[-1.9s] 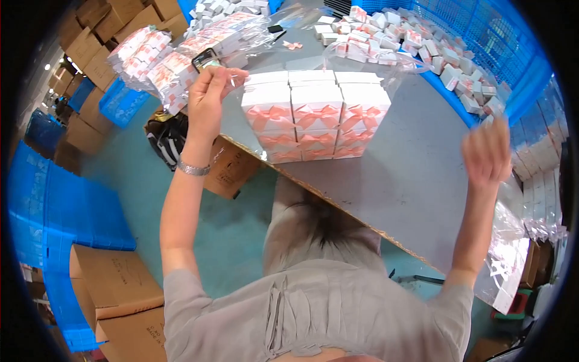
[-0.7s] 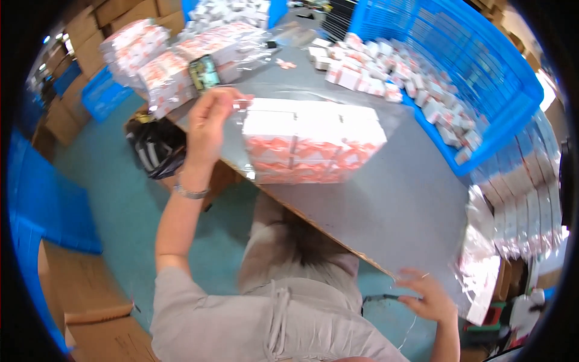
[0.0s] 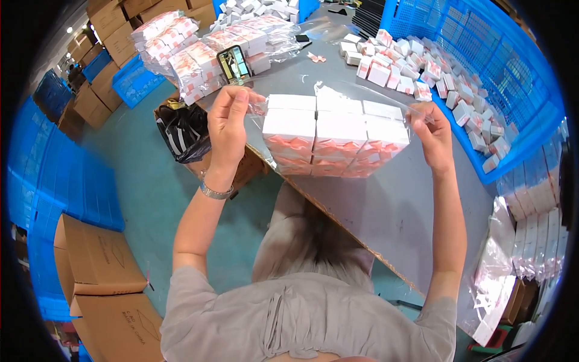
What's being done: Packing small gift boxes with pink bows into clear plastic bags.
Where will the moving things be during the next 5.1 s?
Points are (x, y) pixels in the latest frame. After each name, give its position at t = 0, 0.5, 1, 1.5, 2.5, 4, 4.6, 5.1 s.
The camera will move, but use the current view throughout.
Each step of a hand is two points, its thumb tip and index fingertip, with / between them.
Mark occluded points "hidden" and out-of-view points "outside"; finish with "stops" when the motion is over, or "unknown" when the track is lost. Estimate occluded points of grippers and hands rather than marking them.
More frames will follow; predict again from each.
bagged pack of gift boxes: (333, 136) (335, 144) (335, 169) (331, 223) (445, 190) hidden hidden hidden
clear plastic bag: hidden hidden hidden hidden hidden (493, 247) (481, 210) (387, 180)
left hand: (244, 91)/(255, 98) (240, 108)/(247, 119) (234, 130)/(236, 155) (245, 229)/(239, 248) (372, 182)/(378, 172) (372, 212)/(380, 198) (401, 210)/(399, 197) (352, 169)/(346, 175)
right hand: (409, 123)/(417, 119) (412, 123)/(422, 129) (418, 132)/(420, 157) (408, 238)/(406, 257) (463, 249)/(468, 227) (481, 262)/(484, 262) (466, 212)/(466, 211) (383, 230)/(388, 208)

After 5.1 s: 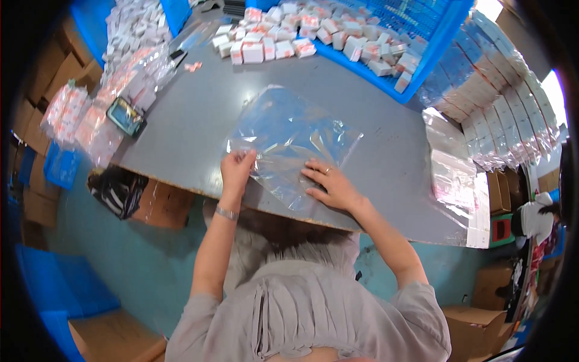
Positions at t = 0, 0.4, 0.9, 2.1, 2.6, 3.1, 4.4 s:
clear plastic bag: (289, 145) (291, 141) (285, 157) (283, 153) (280, 155) (283, 152) (272, 152)
clear plastic bag: hidden (329, 145) (485, 135) (425, 136) (444, 155) (444, 154) (449, 148)
left hand: (253, 151)/(251, 159) (258, 139)/(252, 147) (242, 146)/(236, 158) (245, 147)/(238, 157) (249, 145)/(243, 156) (250, 145)/(244, 156) (222, 138)/(207, 124)
right hand: (309, 192)/(303, 170) (325, 182)/(325, 176) (497, 202)/(500, 198) (428, 172)/(425, 157) (453, 166)/(457, 157) (432, 161)/(433, 154) (301, 175)/(293, 155)

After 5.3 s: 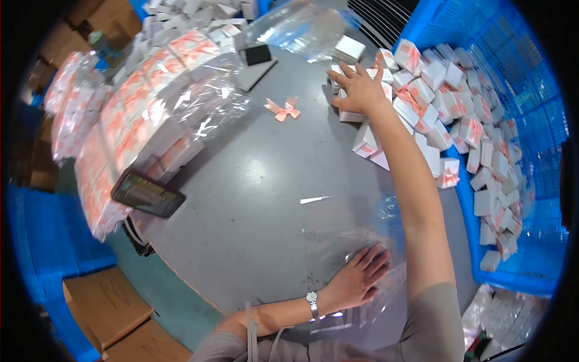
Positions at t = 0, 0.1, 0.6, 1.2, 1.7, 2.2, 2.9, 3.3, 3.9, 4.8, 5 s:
clear plastic bag: (348, 258) (348, 257) (285, 235) (267, 236) (286, 233) (281, 250) (270, 301) (260, 296) (269, 307) (276, 312) (270, 302)
heap of small gift boxes: (394, 118) (395, 124) (434, 196) (434, 196) (421, 203) (417, 254) (427, 260) stops
left hand: (377, 294)/(390, 267) (372, 290)/(384, 263) (297, 283)/(310, 269) (276, 284)/(287, 264) (278, 275)/(289, 259) (287, 266)/(300, 246) (297, 299)/(305, 277) (288, 307)/(289, 287) (295, 319)/(288, 309) (280, 313)/(284, 311) (281, 313)/(282, 311)
right hand: (336, 102)/(334, 77) (346, 122)/(337, 91) (341, 58)/(342, 37) (488, 117)/(496, 111) (461, 154)/(463, 130) (392, 264)/(400, 228) (319, 341)/(318, 339) (321, 336)/(319, 333) (322, 332)/(317, 327) (320, 327)/(315, 323) (321, 332)/(323, 326)

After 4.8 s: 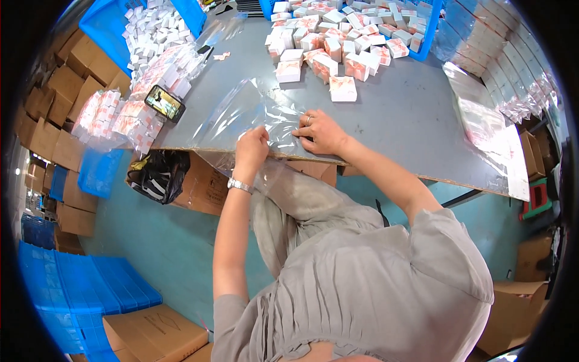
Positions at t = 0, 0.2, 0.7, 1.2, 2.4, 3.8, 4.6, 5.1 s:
white gift box with pink bow: (343, 89) (343, 89) (343, 89) (334, 73) (303, 90) (282, 108) (299, 119) (291, 111)
white gift box with pink bow: (325, 67) (325, 67) (304, 86) (305, 89) (305, 102) hidden (297, 132) (290, 123)
left hand: (261, 137)/(263, 134) (266, 145)/(267, 144) (269, 148)/(269, 145) (268, 152)/(269, 149) (272, 152)/(277, 140) (290, 132)/(297, 108) (157, 125)/(163, 131) (267, 128)/(261, 100)
right hand: (304, 138)/(295, 134) (301, 133)/(296, 123) (306, 107)/(301, 87) (332, 84)/(342, 68) (304, 106)/(311, 84) (293, 133)/(282, 105) (306, 139)/(297, 111) (295, 129)/(291, 102)

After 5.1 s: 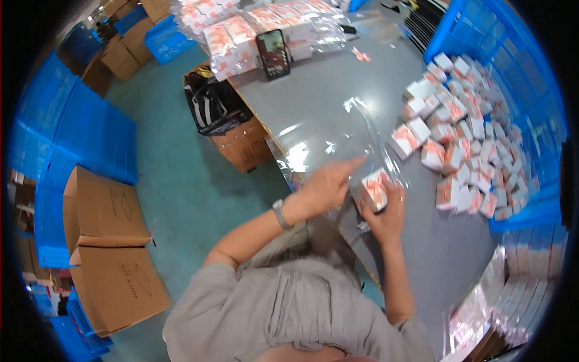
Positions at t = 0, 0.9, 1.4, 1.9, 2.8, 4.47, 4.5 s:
clear plastic bag: (335, 158) (337, 161) (328, 157) (317, 157) (353, 169) (353, 174) (353, 175)
white gift box with pink bow: (376, 188) (363, 141) (352, 129) (332, 122) (355, 113) (361, 116) (361, 116)
white gift box with pink bow: (365, 195) (355, 151) (345, 141) (328, 135) hidden (359, 132) (359, 132)
white gift box with pink bow: hidden hidden hidden hidden (459, 206) (414, 189) (416, 192)
left hand: (344, 183)/(363, 155) (305, 206)/(326, 206) (285, 201)/(304, 173) (305, 229)/(325, 200) (329, 223)/(354, 198) (322, 212)/(339, 179) (321, 212)/(338, 178)
right hand: (364, 202)/(383, 179) (350, 155)/(374, 134) (338, 144)/(361, 124) (323, 139)/(342, 116) (345, 130)/(361, 107) (396, 204)/(406, 181) (399, 208)/(406, 185)

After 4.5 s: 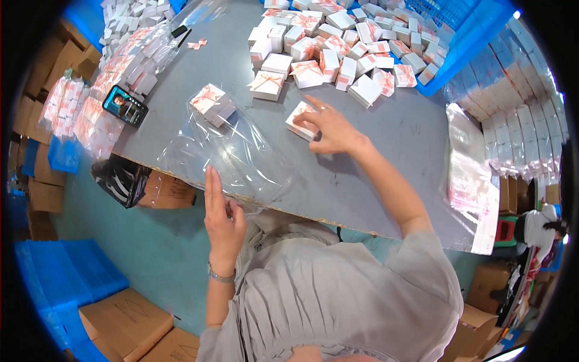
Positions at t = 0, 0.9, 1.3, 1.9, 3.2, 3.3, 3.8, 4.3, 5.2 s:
clear plastic bag: (228, 152) (216, 166) (200, 163) (217, 147) (215, 146) (215, 146) (214, 153) (221, 160) (214, 164)
white gift box with pink bow: (303, 119) (351, 109) (249, 175) (192, 121) (186, 117) stops
white gift box with pink bow: hidden (345, 123) (254, 195) (202, 132) (196, 130) stops
white gift box with pink bow: (267, 85) (267, 85) (267, 85) (267, 85) (272, 94) (268, 60) (284, 115) (302, 115) (309, 107)
white gift box with pink bow: (277, 65) (277, 65) (277, 65) (277, 65) (277, 65) (278, 74) (286, 127) (303, 128) (309, 118)
left hand: (228, 201)/(214, 165) (212, 208)/(193, 170) (217, 210)/(195, 171) (238, 213)/(216, 174) (220, 213)/(196, 178) (220, 214)/(196, 180) (214, 216)/(190, 182) (211, 214)/(189, 180) (218, 211)/(196, 175)
right hand: (307, 143)/(298, 119) (358, 128)/(356, 95) (262, 187)/(256, 155) (204, 140)/(205, 102) (260, 111)/(268, 90) (258, 68)/(277, 47) (298, 129)/(275, 103) (313, 134)/(302, 107) (308, 121)/(317, 100)

